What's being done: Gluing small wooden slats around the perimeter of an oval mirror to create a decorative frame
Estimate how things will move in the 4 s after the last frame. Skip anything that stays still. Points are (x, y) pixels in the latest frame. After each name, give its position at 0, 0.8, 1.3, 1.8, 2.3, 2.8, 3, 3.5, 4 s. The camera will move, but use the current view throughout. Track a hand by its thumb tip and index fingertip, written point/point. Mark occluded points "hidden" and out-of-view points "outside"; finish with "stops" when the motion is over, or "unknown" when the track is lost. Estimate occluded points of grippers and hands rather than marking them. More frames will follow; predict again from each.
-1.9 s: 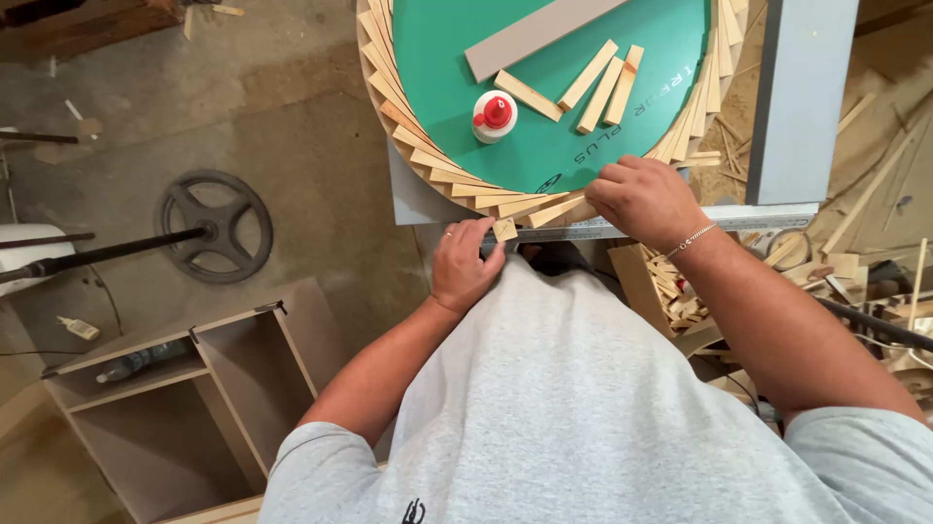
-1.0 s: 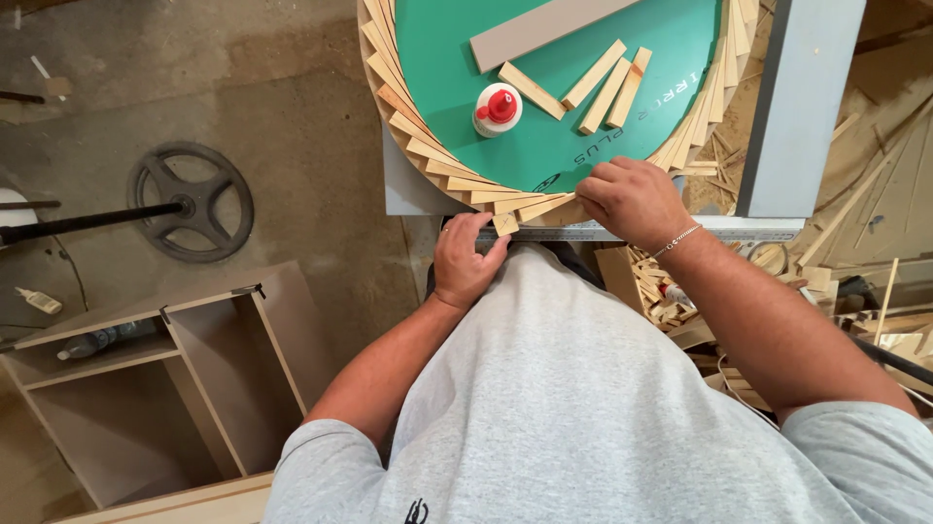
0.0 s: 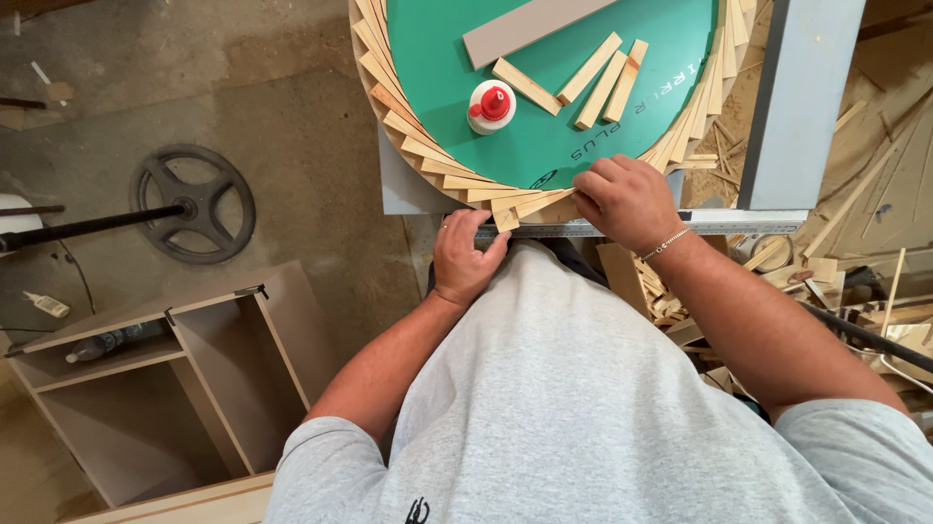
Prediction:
oval green mirror with slat frame: (551, 61) (551, 61) (551, 61) (551, 61) (551, 61) (551, 61) (551, 61) (551, 61) (587, 22)
small square wooden block: (506, 220) (506, 219) (506, 220) (507, 219) (508, 220) (504, 216) (504, 216) (418, 221) (354, 128)
left hand: (508, 233)/(489, 216) (509, 231)/(490, 215) (509, 232)/(491, 215) (511, 234)/(484, 232) (498, 219)/(491, 232) (498, 216)/(502, 219) (500, 219)/(502, 221) (414, 225)/(416, 223) (354, 135)/(365, 127)
right hand: (572, 186)/(588, 190) (535, 244)/(535, 213) (538, 240)/(534, 212) (537, 241)/(534, 212) (540, 243)/(533, 213) (536, 240)/(533, 210) (536, 241)/(534, 212) (828, 42)/(836, 24) outside

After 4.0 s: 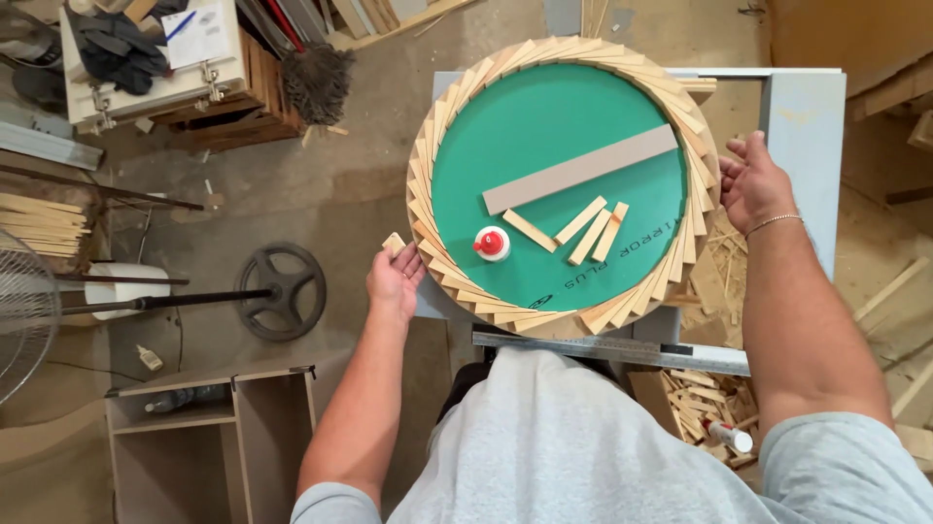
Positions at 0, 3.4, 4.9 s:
small square wooden block: (394, 245) (464, 316) (517, 326)
left hand: (392, 249)/(403, 244) (459, 317)/(462, 316) (515, 330)/(513, 329)

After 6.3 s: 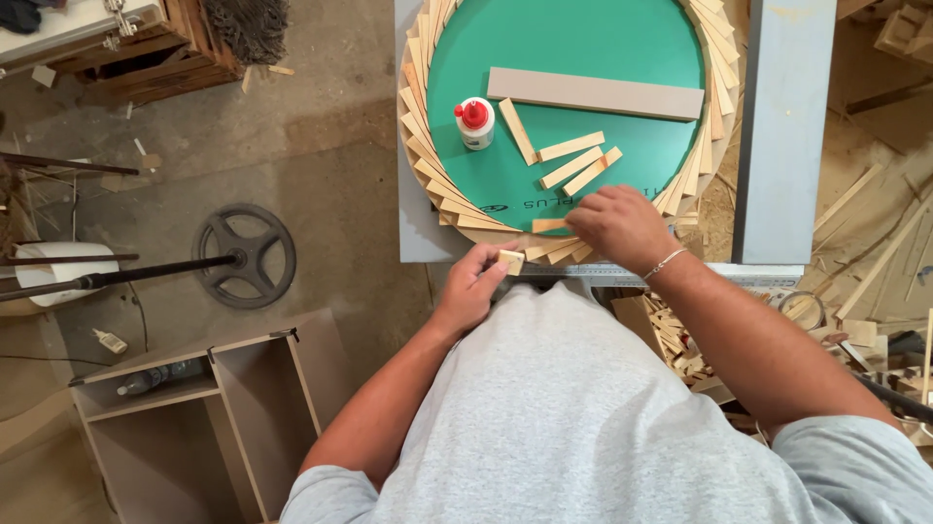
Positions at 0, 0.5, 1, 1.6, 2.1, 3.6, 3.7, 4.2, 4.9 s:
small square wooden block: (510, 262) (475, 267) (465, 277) (464, 276) (456, 265) (452, 250) (450, 254) (465, 249) (445, 268)
long grey board: (595, 93) (593, 94) (575, 103) stops
wooden wedge slat: (518, 131) (518, 131) (518, 131) (518, 131) (518, 131) (496, 146) (498, 160) (528, 205) (501, 268)
left hand: (505, 262)/(508, 263) (468, 268)/(472, 273) (459, 279)/(461, 285) (459, 277)/(463, 278) (452, 271)/(453, 272) (446, 254)/(446, 260) (445, 258)/(446, 259) (461, 255)/(461, 257) (437, 267)/(451, 257)
right hand: (568, 227)/(573, 224) (575, 118)/(586, 76) (562, 116)/(556, 93) (562, 124)/(553, 91) (575, 193)/(601, 203) (516, 155)/(531, 165) (517, 166)/(533, 178) (556, 221)/(558, 202) (537, 270)/(525, 267)

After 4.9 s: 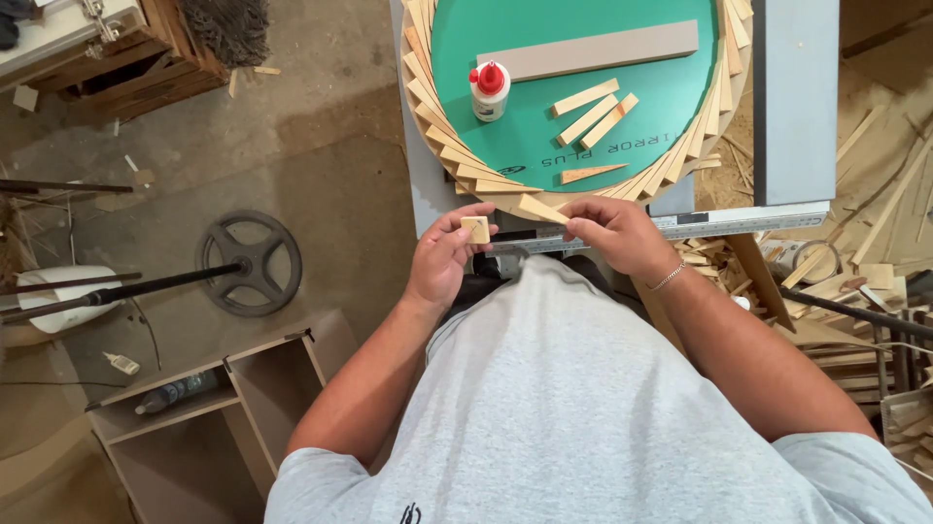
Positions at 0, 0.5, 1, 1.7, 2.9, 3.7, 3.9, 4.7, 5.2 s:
small square wooden block: (475, 230) (478, 241) (480, 234) (472, 224) (516, 239) (519, 234) (515, 225) (505, 225) (606, 103)
wooden wedge slat: (545, 211) (541, 224) (615, 69) (590, 38) stops
wooden wedge slat: (585, 98) (585, 98) (585, 98) (568, 98) (541, 203) (535, 214) (531, 210) (503, 213) (484, 230)
left hand: (467, 229)/(480, 218) (470, 237)/(479, 239) (471, 234)/(484, 230) (468, 228)/(471, 236) (511, 246)/(512, 239) (513, 242)/(514, 235) (513, 235)/(512, 227) (505, 233)/(500, 231) (464, 225)/(458, 241)
right hand: (571, 221)/(558, 220) (568, 232)/(567, 229) (627, 93)/(631, 89) (572, 99)/(570, 103) (548, 209)/(545, 196) (544, 205)/(545, 211) (539, 196)/(541, 210) (509, 223)/(517, 215) (612, 110)/(622, 117)

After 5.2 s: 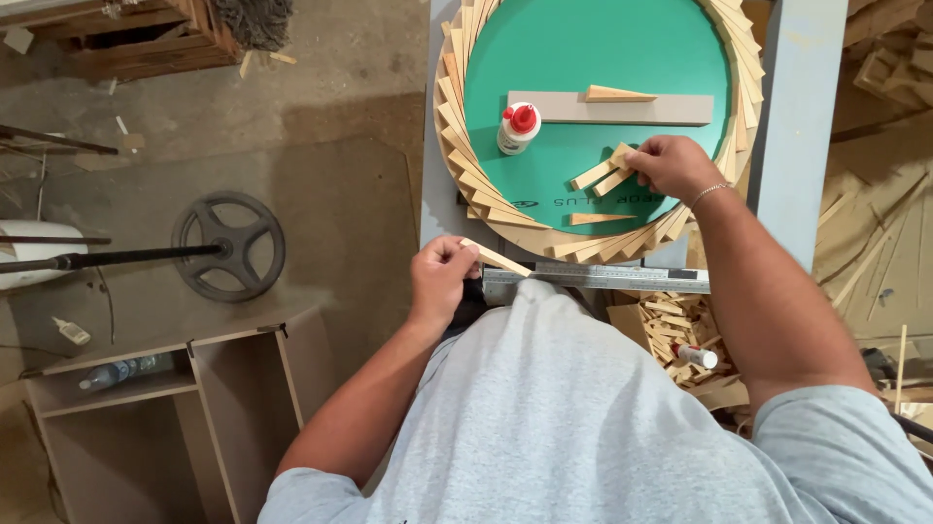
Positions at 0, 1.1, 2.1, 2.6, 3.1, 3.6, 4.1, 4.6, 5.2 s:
white glue bottle with red cap: (518, 128) (567, 168) (640, 256) (623, 250) (634, 244) (648, 211) (606, 131) (570, 140) (570, 140)
wooden wedge slat: (496, 259) (486, 306) (542, 276) (532, 275) (534, 270) (522, 261) (494, 258) (497, 255) (537, 243)
left hand: (474, 250)/(466, 265) (466, 282)/(463, 266) (536, 288)/(534, 260) (527, 288)/(522, 261) (521, 283)/(516, 258) (496, 270)/(488, 247) (465, 253)/(459, 241) (473, 252)/(464, 247) (507, 234)/(500, 237)
right hand: (627, 163)/(635, 171) (566, 160)/(563, 163) (597, 294)/(627, 230) (569, 280)/(599, 225) (584, 275)/(611, 225) (611, 238)/(622, 205) (559, 171)/(574, 132) (501, 234)/(514, 226) (566, 255)/(570, 253)

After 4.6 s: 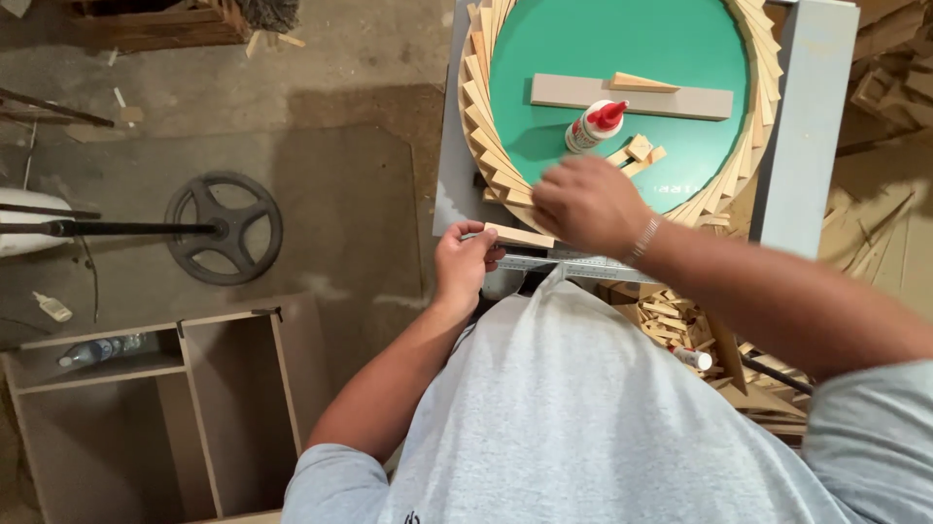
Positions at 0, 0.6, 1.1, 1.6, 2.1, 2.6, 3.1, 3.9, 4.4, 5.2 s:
small square wooden block: (639, 147) (639, 147) (639, 147) (639, 147) (639, 147) (639, 147) (644, 143) (503, 216) (512, 214) (511, 214)
wooden wedge slat: (519, 236) (561, 224) (556, 217) stops
left hand: (494, 231)/(483, 228) (529, 215)/(520, 219) (517, 220)/(517, 218) (525, 218)/(523, 210) (523, 216)/(521, 208) (525, 217)/(524, 207) (504, 210)/(508, 209) (502, 220)/(493, 219) (513, 217)/(500, 215) (497, 215)/(499, 206)
right hand: (530, 210)/(544, 202) (589, 238)/(593, 235) (591, 224)/(594, 222) (587, 216)/(597, 219) (586, 216)/(596, 220) (592, 213)/(602, 215) (641, 151)/(655, 140) (572, 233)/(576, 216) (565, 245)/(564, 221) (553, 258)/(553, 226)

